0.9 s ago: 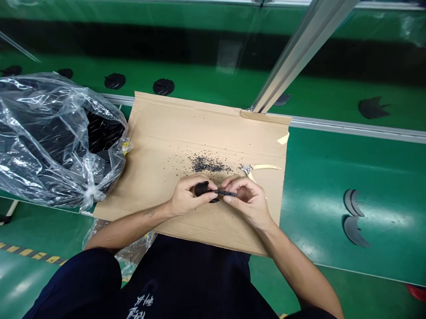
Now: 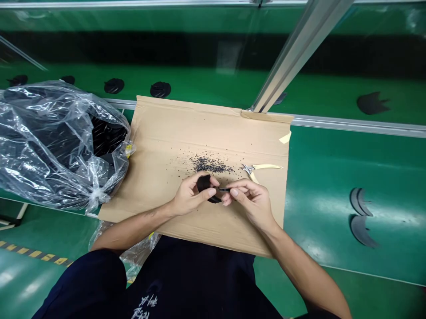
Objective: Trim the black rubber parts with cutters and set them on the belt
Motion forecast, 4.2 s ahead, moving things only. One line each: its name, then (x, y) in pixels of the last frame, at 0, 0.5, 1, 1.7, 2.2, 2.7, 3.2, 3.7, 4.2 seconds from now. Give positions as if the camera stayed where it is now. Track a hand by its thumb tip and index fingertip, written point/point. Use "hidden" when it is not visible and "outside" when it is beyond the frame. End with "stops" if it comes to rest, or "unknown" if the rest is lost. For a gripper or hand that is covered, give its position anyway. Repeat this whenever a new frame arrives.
right hand: (230, 190)/(227, 188) (223, 198)/(225, 190) (224, 198)/(225, 190) (229, 190)/(224, 185) (225, 195)/(223, 185) (226, 193)/(232, 192) (223, 193)/(217, 187) (223, 194)/(216, 184) (223, 192)/(218, 193)

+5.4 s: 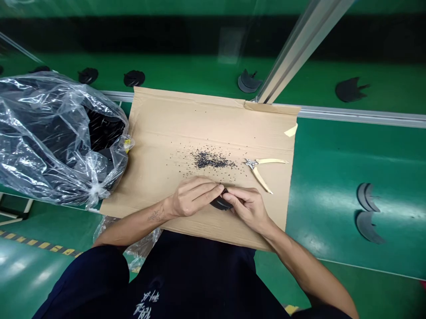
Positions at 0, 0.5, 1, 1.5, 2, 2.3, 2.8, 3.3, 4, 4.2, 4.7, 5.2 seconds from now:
black crescent-shaped rubber part: (220, 201) (220, 209) (218, 193) (218, 189) (209, 179) (217, 178) (309, 191) (322, 178) stops
thin black plastic strip: (225, 190) (225, 195) (226, 186) (226, 187) (228, 185) (232, 182) (329, 208) stops
black curved rubber part with stem: (248, 82) (248, 82) (248, 82) (248, 82) (248, 82) (248, 82) (248, 82) (248, 82) (268, 95) (257, 190) (240, 206) (244, 209)
flat black oval piece: hidden hidden hidden hidden hidden hidden hidden hidden hidden hidden (121, 120) (110, 122)
left hand: (216, 194)/(226, 190) (216, 201)/(224, 196) (216, 186)/(227, 181) (218, 189)/(228, 182) (217, 184)/(216, 174) (224, 181)/(224, 175) (318, 196)/(330, 186) (308, 157)/(303, 156) (250, 103)/(249, 84) (244, 179)/(250, 165) (119, 119)/(117, 114) (103, 122)/(111, 128)
right hand: (222, 195)/(230, 208) (222, 196)/(230, 212) (227, 192)/(213, 177) (227, 194)/(216, 177) (229, 191)/(219, 180) (233, 189)/(222, 183) (346, 220)/(327, 202) (349, 244)/(357, 227) (313, 225)/(313, 208) (255, 188)/(251, 163) (240, 184)/(237, 179) (240, 187)/(237, 180)

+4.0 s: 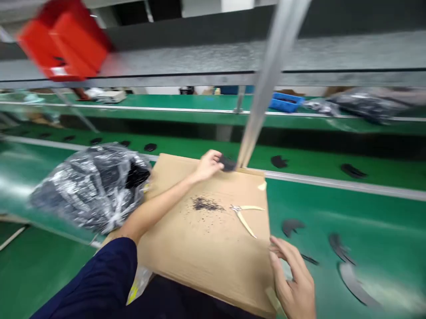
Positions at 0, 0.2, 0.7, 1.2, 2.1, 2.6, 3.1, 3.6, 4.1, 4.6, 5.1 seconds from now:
black curved rubber part with stem: (227, 163) (225, 205) (215, 214) (214, 218) (216, 220) (216, 220) (218, 217) (215, 220) (213, 226) (211, 230) (210, 230)
flat black oval piece: hidden hidden (143, 170) (139, 170) (208, 215) (206, 216) (203, 211) (207, 218) (208, 225) (208, 230) (207, 230)
left hand: (223, 166)/(222, 157) (220, 211)/(223, 200) (142, 169)/(141, 166) (135, 170)/(137, 174) (209, 213)/(212, 206) (209, 217)/(210, 212) (203, 212)/(203, 202) (207, 215)/(200, 213) (211, 228)/(213, 212) (210, 227)/(215, 222) (213, 235)/(216, 224)
right hand: (271, 250)/(267, 234) (225, 214)/(224, 199) (216, 212)/(218, 213) (216, 214)/(217, 214) (215, 215)/(215, 219) (214, 217)/(215, 220) (219, 212)/(219, 217) (212, 220)/(216, 224) (215, 228)/(211, 225) (216, 230)/(210, 230) (213, 231)/(208, 232)

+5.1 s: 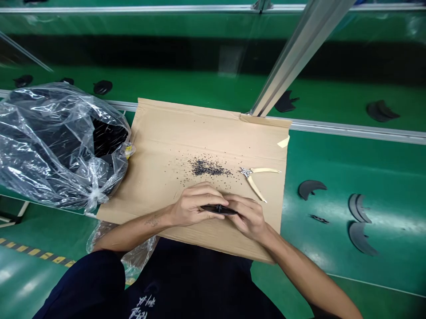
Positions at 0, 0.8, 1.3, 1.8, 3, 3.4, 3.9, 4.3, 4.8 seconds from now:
black curved rubber part with stem: (222, 210) (214, 219) (213, 205) (208, 181) (206, 179) (195, 182) (203, 177) (204, 178) (208, 178)
flat black oval piece: (218, 209) (210, 221) (212, 207) (206, 180) (204, 177) (195, 183) (202, 170) stops
cream-handled cutters: (252, 176) (252, 176) (252, 180) (231, 201) (225, 200) (234, 186) (235, 186) (237, 185) (240, 186)
left hand: (226, 218)/(230, 205) (223, 214)/(221, 214) (216, 203)/(220, 203) (211, 186)/(214, 181) (210, 182)/(210, 187) (197, 171)/(199, 173) (205, 168)/(208, 166) (202, 169)/(209, 167) (201, 168)/(207, 168)
right hand: (225, 209)/(219, 210) (223, 214)/(222, 212) (251, 186)/(253, 170) (229, 205)/(227, 185) (225, 201)/(219, 184) (231, 188)/(233, 173) (233, 188)/(235, 174) (233, 188)/(235, 174) (235, 187)/(237, 172)

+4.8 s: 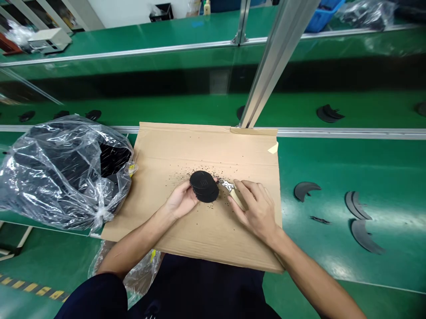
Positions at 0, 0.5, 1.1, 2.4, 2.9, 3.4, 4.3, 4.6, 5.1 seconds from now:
black curved rubber part with stem: (205, 188) (208, 180) (213, 190) (205, 184) (198, 141) (188, 112) (179, 106) (179, 106) (181, 110)
flat black oval piece: (202, 182) (202, 177) (211, 192) (205, 186) (197, 142) (188, 112) (179, 106) (179, 106) (181, 110)
cream-handled cutters: (234, 192) (238, 196) (233, 197) (239, 196) (255, 179) (259, 182) (270, 182) stops
black curved rubber part with stem: (240, 113) (240, 113) (240, 113) (240, 113) (240, 113) (240, 113) (224, 119) (234, 187) (248, 179)
left hand: (198, 178)/(204, 178) (202, 177)/(199, 175) (214, 197)/(217, 185) (208, 193)/(206, 178) (201, 146)/(195, 136) (193, 104)/(190, 102) (228, 118)/(223, 114) (236, 193)/(236, 180) (187, 106)/(183, 102)
right hand: (231, 194)/(231, 179) (233, 198)/(235, 180) (228, 201)/(228, 181) (233, 200)/(233, 184) (249, 180)/(250, 171) (252, 180)/(250, 171) (252, 180)/(253, 161) (237, 187)/(235, 175) (253, 181)/(251, 175)

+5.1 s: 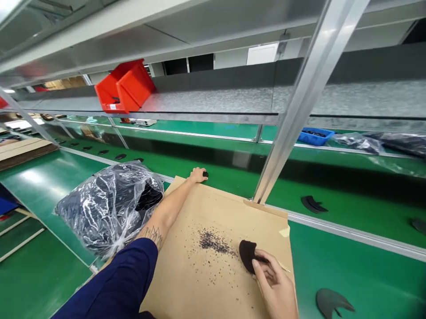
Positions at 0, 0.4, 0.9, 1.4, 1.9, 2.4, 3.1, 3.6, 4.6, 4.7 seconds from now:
black curved rubber part with stem: (204, 175) (179, 165) (170, 169) stops
flat black oval piece: (204, 175) (179, 165) (170, 169) stops
black curved rubber part with stem: (249, 255) (247, 256) (241, 254) (243, 257) (243, 264) (229, 284) (227, 275) (223, 279) (219, 285) (219, 281)
flat black oval piece: hidden hidden hidden (156, 191) (170, 208) (221, 276) (217, 271) (217, 275) (213, 280) (213, 277)
left hand: (209, 174)/(206, 170) (183, 163)/(181, 161) (151, 200)/(154, 198) (155, 195)/(155, 194) (162, 198)/(166, 202) (221, 268)/(226, 259) (221, 276)/(226, 259) (220, 280)/(229, 265) (220, 291)/(227, 278) (220, 285)/(227, 274)
right hand: (254, 258)/(253, 252) (252, 261)/(251, 248) (249, 254)/(253, 238) (252, 254)/(251, 239) (251, 257)/(248, 241) (227, 282)/(229, 259) (227, 281)/(224, 262) (226, 285)/(220, 269) (226, 289)/(218, 277) (225, 290)/(220, 269)

